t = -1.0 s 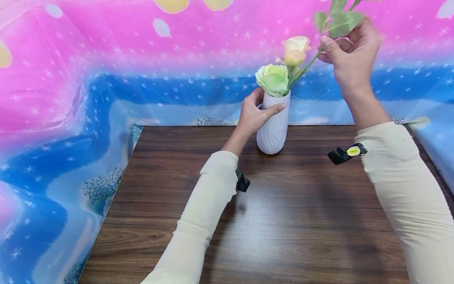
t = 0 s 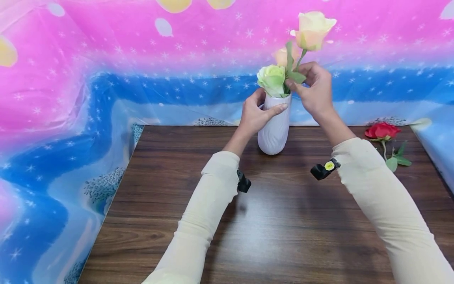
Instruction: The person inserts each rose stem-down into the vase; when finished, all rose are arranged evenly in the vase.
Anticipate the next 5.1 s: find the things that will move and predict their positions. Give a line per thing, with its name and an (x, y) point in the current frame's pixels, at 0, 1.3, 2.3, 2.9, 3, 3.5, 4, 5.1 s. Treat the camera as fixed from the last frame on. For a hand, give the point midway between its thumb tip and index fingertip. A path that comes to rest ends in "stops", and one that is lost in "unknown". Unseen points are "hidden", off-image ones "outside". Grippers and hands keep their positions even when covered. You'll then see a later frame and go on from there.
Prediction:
peach-yellow rose: (306, 47) (310, 63) (314, 65) stops
red rose: (386, 154) (386, 154) (386, 154) (386, 154) (386, 154) (386, 154) (391, 168) (384, 171)
right hand: (282, 79) (286, 78) (301, 98) (345, 128) (354, 130) (379, 142) (376, 155) (369, 161)

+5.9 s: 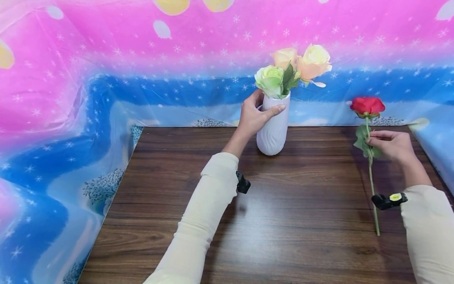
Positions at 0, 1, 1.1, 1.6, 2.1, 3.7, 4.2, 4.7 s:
red rose: (370, 153) (357, 129) (358, 126) (359, 115) (370, 104) hidden hidden hidden
right hand: (355, 138) (351, 116) (351, 112) (355, 100) (375, 84) unknown

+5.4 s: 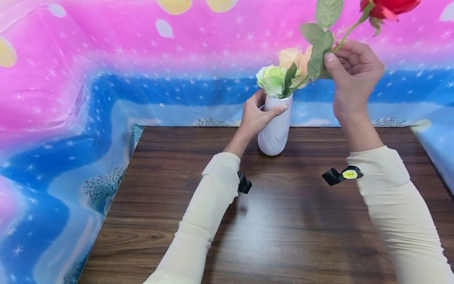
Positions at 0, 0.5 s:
red rose: (333, 50) (312, 48)
right hand: (321, 54) (294, 70)

